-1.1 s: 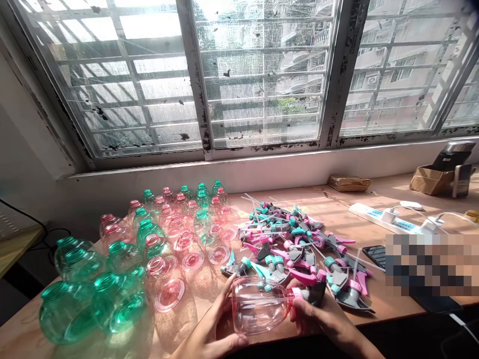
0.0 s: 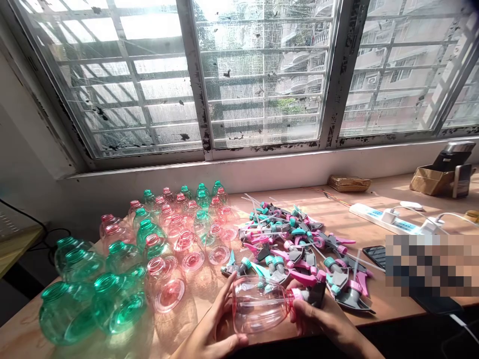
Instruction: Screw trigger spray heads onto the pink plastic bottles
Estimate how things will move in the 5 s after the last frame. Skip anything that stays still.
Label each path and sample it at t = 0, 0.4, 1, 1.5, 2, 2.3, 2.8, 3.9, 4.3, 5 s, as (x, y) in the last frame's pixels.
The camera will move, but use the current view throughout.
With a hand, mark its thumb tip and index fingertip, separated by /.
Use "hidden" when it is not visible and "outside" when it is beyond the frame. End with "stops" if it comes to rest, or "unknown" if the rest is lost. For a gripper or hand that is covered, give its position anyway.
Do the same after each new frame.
right hand: (294, 299)/(289, 296) (294, 299)/(289, 297) (294, 299)/(288, 297) (293, 300)/(291, 310) (293, 300)/(289, 304) (293, 300)/(290, 306) (293, 300)/(290, 305) (293, 300)/(290, 305) (293, 300)/(289, 301) (293, 300)/(291, 309)

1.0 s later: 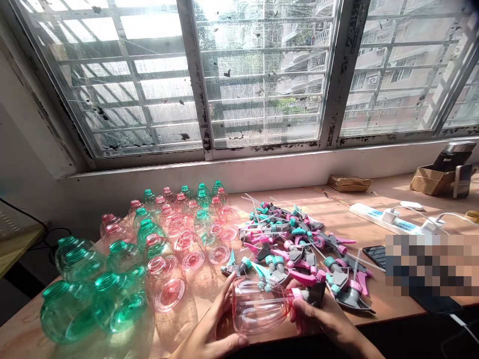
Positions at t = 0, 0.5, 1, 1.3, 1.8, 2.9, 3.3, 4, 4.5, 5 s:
left hand: (243, 343)/(236, 276) (243, 338)/(236, 272) (242, 341)/(237, 276) (240, 338)/(234, 273) (241, 336)/(235, 275) (241, 338)/(235, 275) (241, 334)/(231, 269) (242, 334)/(235, 272) (242, 339)/(237, 275) (242, 341)/(236, 274)
right hand: (293, 298)/(288, 297) (293, 299)/(291, 309) (293, 299)/(289, 304) (293, 299)/(289, 306) (293, 299)/(290, 304) (293, 299)/(290, 305) (293, 299)/(289, 300) (293, 299)/(290, 308) (293, 298)/(291, 313) (293, 299)/(290, 306)

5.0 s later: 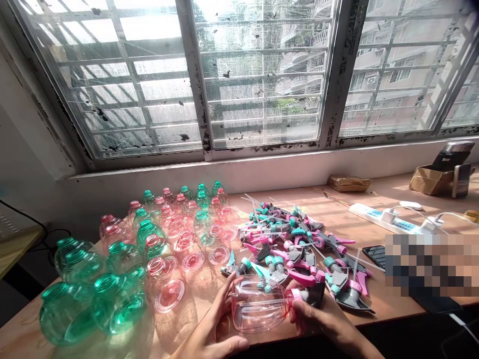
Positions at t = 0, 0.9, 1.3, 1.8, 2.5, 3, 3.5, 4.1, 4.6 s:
right hand: (293, 300)/(290, 307) (292, 300)/(291, 313) (292, 300)/(290, 314) (293, 300)/(290, 317) stops

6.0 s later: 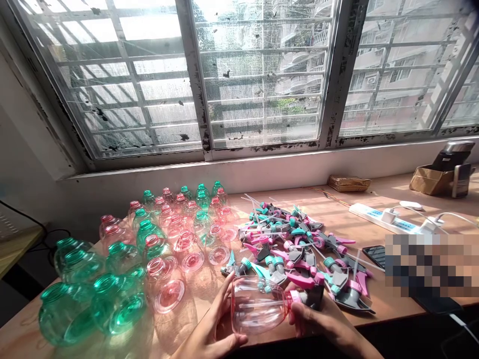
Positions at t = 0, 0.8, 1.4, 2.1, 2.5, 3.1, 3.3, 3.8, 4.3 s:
clear pink plastic bottle: (257, 305) (259, 315) (260, 313) (259, 308) stops
left hand: (242, 337)/(233, 271) outside/(239, 282) (239, 343)/(237, 281) (238, 333)/(234, 275) (242, 343)/(235, 277) (242, 337)/(231, 272) (241, 335)/(232, 273) (241, 338)/(230, 273) (242, 334)/(233, 272)
right hand: (292, 302)/(286, 306) (292, 302)/(291, 320) (292, 303)/(290, 319) (287, 304)/(282, 295) (292, 304)/(290, 319) (287, 307)/(286, 302) (287, 305)/(289, 302) (292, 304)/(291, 320) (292, 303)/(288, 320)

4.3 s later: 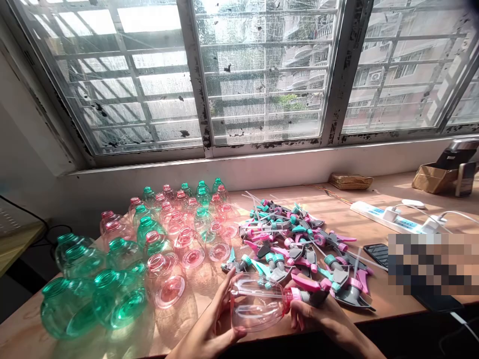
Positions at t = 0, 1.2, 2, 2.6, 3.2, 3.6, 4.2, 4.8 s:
left hand: (242, 330)/(233, 269) (242, 336)/(237, 273) (243, 340)/(236, 272) (242, 340)/(235, 273) (243, 343)/(237, 274) (239, 339)/(238, 275) (243, 344)/(241, 275) (241, 338)/(240, 275)
right hand: (292, 300)/(288, 316) (288, 307)/(290, 306) (287, 309)/(289, 299) (291, 308)/(290, 298) (291, 305)/(290, 300) (293, 305)/(291, 298) (294, 303)/(291, 307) (294, 302)/(291, 312)

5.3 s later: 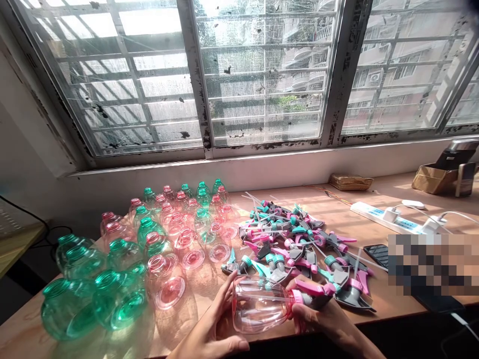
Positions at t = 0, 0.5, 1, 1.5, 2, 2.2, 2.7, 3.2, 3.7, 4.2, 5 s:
left hand: (242, 344)/(237, 273) (240, 335)/(238, 276) (242, 339)/(237, 275) (241, 335)/(233, 272) (243, 334)/(236, 272) (243, 337)/(234, 271) (241, 328)/(233, 269) (242, 336)/(235, 273) (243, 344)/(238, 276) (241, 352)/(239, 277) (240, 335)/(235, 274)
right hand: (290, 304)/(289, 307) (293, 299)/(286, 306) (292, 296)/(280, 289) (293, 297)/(288, 313) (294, 299)/(291, 319) (294, 301)/(291, 319) (293, 298)/(291, 319) (292, 300)/(290, 316) (294, 300)/(287, 307) (294, 298)/(290, 312) (293, 298)/(290, 314)

